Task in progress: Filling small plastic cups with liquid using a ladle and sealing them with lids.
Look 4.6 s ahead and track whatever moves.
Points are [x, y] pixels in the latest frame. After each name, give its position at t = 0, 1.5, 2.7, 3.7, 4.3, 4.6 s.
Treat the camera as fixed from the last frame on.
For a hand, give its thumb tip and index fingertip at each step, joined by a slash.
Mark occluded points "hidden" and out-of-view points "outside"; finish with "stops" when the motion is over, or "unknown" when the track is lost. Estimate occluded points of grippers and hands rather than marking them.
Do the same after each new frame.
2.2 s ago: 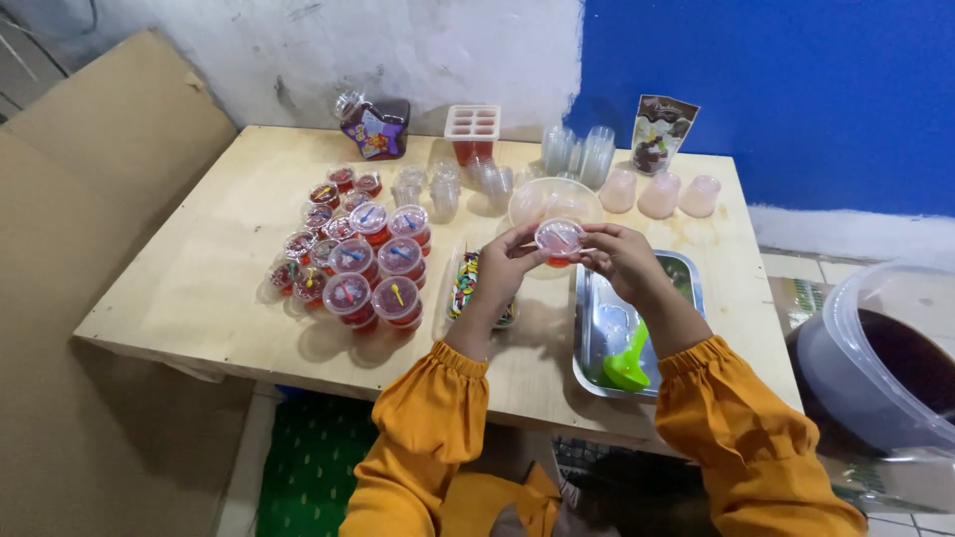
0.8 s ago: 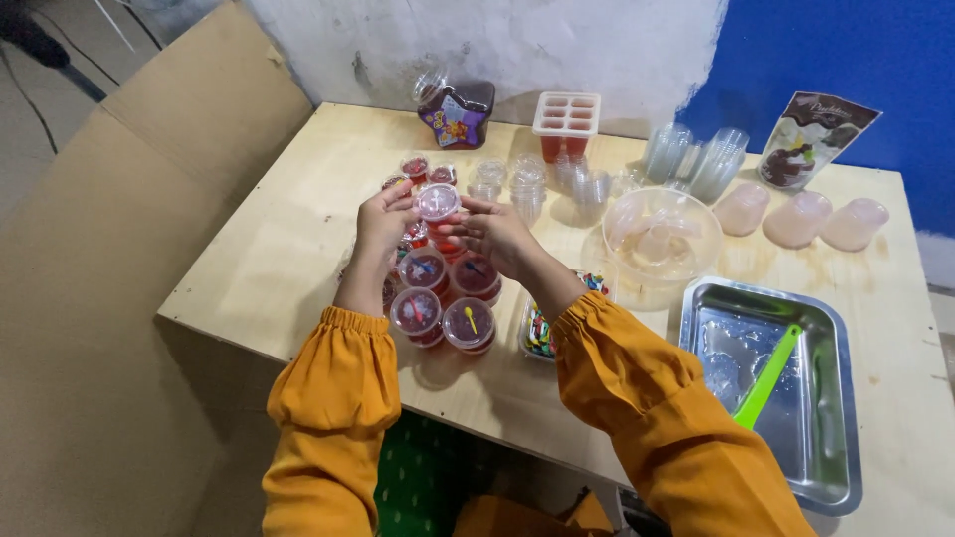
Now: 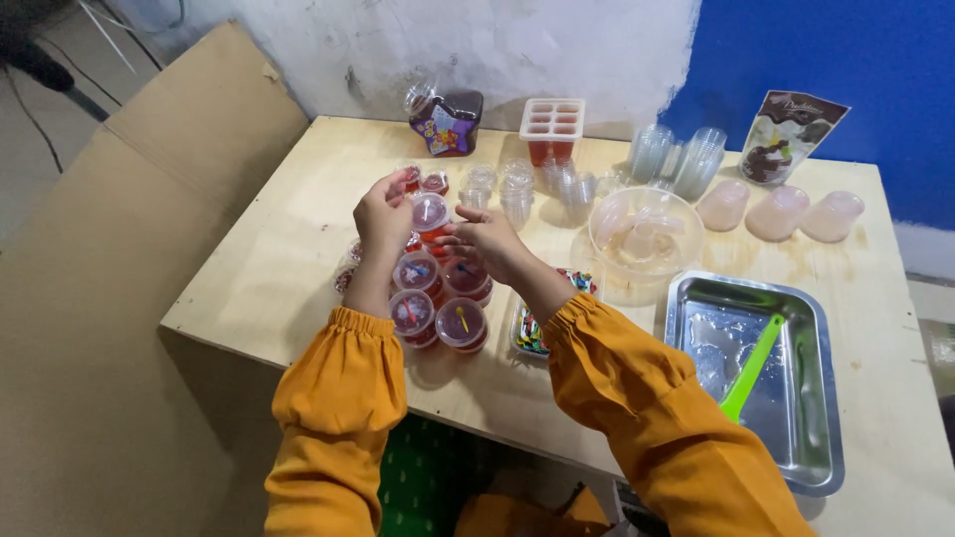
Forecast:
small clear plastic cup: hidden [762, 188] [790, 304] [769, 312] [763, 300] [763, 307]
green plastic ladle: [751, 373] [751, 373] [751, 373] [755, 398] [821, 376] [852, 358]
left hand: [410, 203]/[406, 171] [774, 179]/[749, 164] [801, 313]/[749, 257] [780, 344]/[767, 275] [783, 325]/[751, 265] [780, 331]/[755, 267]
right hand: [454, 227]/[461, 207] [759, 210]/[761, 187] [827, 303]/[830, 269] [809, 340]/[793, 335] [903, 336]/[905, 317] [938, 347]/[946, 326]

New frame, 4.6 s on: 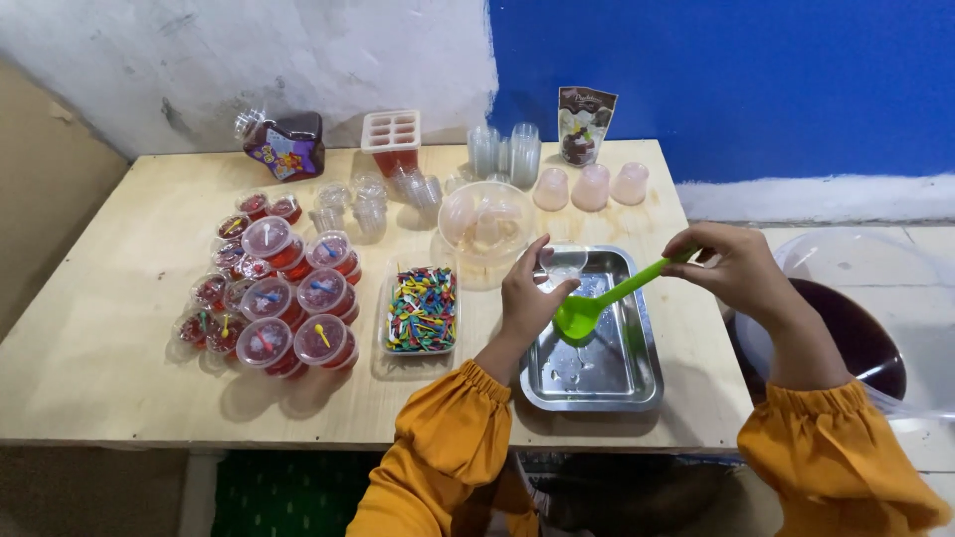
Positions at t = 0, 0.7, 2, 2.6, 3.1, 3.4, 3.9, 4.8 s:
small clear plastic cup: [560, 268] [576, 269] stops
green plastic ladle: [615, 294] [782, 237] [832, 313] [842, 279] [819, 298] [826, 324] [830, 283] [818, 331]
left hand: [576, 285]/[547, 236] [589, 298]/[565, 243] stops
right hand: [666, 271]/[667, 254] [908, 224]/[901, 225] [820, 302]/[825, 303] [904, 246]/[889, 253] [813, 301]/[814, 296] [814, 306]/[827, 309] [872, 259]/[859, 262] [810, 309]/[811, 324]

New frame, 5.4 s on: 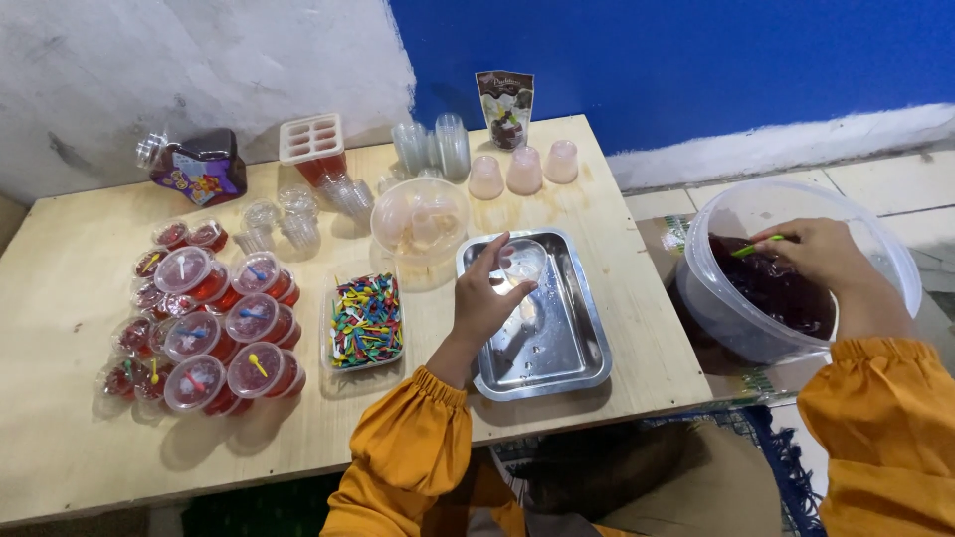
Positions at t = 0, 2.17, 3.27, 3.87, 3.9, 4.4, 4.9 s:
green plastic ladle: [751, 249] [762, 189] [577, 228] [561, 242] [561, 242] [637, 219] [816, 210]
right hand: [759, 251]/[755, 244] [938, 131]/[881, 137] [655, 189]/[642, 203] [639, 248]/[620, 243] [636, 253]/[618, 244] [757, 214]/[728, 206] [920, 216]/[888, 205]

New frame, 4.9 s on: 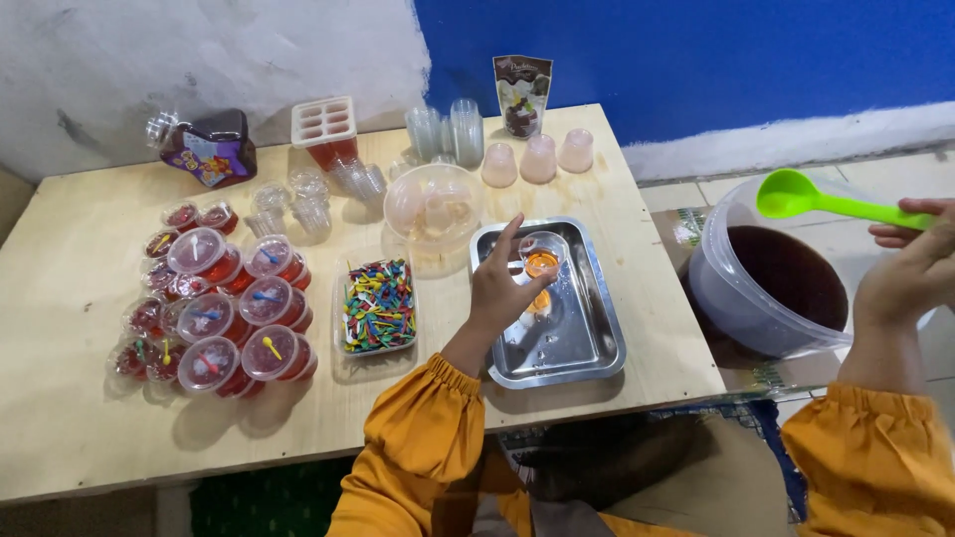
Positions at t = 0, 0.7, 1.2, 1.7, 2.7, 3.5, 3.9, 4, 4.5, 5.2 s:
green plastic ladle: [843, 206] [795, 255] [844, 248] [825, 205] [605, 212] [620, 218] [778, 187] [828, 194] [797, 254] [839, 253]
right hand: [954, 214]/[919, 203] [851, 212]/[844, 222] outside/[919, 234] outside/[926, 180] [700, 175]/[673, 186] [738, 197]/[704, 205] [938, 200]/[892, 195] [913, 241]/[914, 200] [848, 212]/[845, 225] outside/[935, 236]

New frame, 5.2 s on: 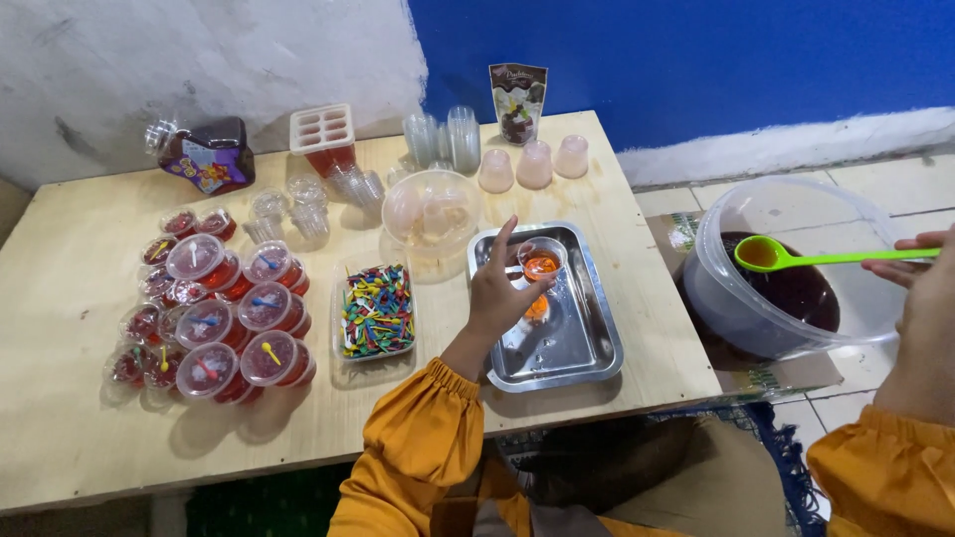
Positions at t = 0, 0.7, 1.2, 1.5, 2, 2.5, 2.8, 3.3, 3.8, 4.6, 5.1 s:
green plastic ladle: [828, 258] [774, 208] [628, 224] [608, 229] [603, 235] [595, 241] [606, 234] [841, 209] [782, 271] [837, 270] [811, 220]
right hand: outside/[919, 241] [946, 176]/[892, 180] [735, 177]/[707, 195] [707, 195]/[681, 207] [699, 217]/[674, 224] [703, 243]/[663, 250] [721, 267]/[686, 261] [929, 254]/[920, 223] [859, 236]/[843, 251] outside/[926, 248] [889, 310]/[892, 284]

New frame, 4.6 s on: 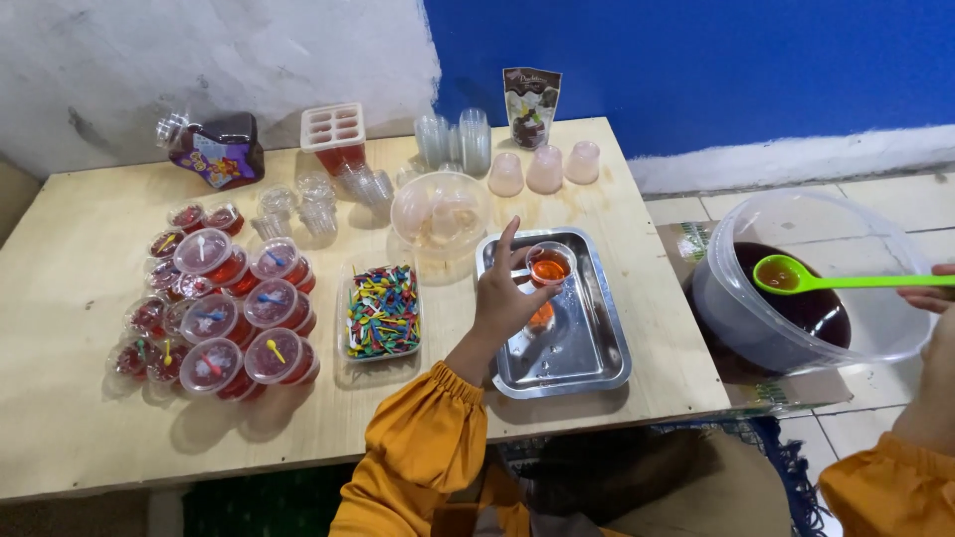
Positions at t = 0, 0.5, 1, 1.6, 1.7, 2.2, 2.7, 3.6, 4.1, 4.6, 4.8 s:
green plastic ladle: [848, 282] [823, 230] [657, 225] [609, 236] [609, 237] [619, 241] [834, 222] [682, 287] [577, 338] stops
right hand: outside/[939, 262] [901, 323]/[905, 297] [805, 180]/[760, 200] [727, 224]/[700, 229] [726, 230]/[699, 232] [752, 216]/[717, 225] outside/[933, 227] [822, 249]/[780, 251] [642, 271]/[638, 279] [583, 238]/[577, 247] [566, 241]/[562, 244]

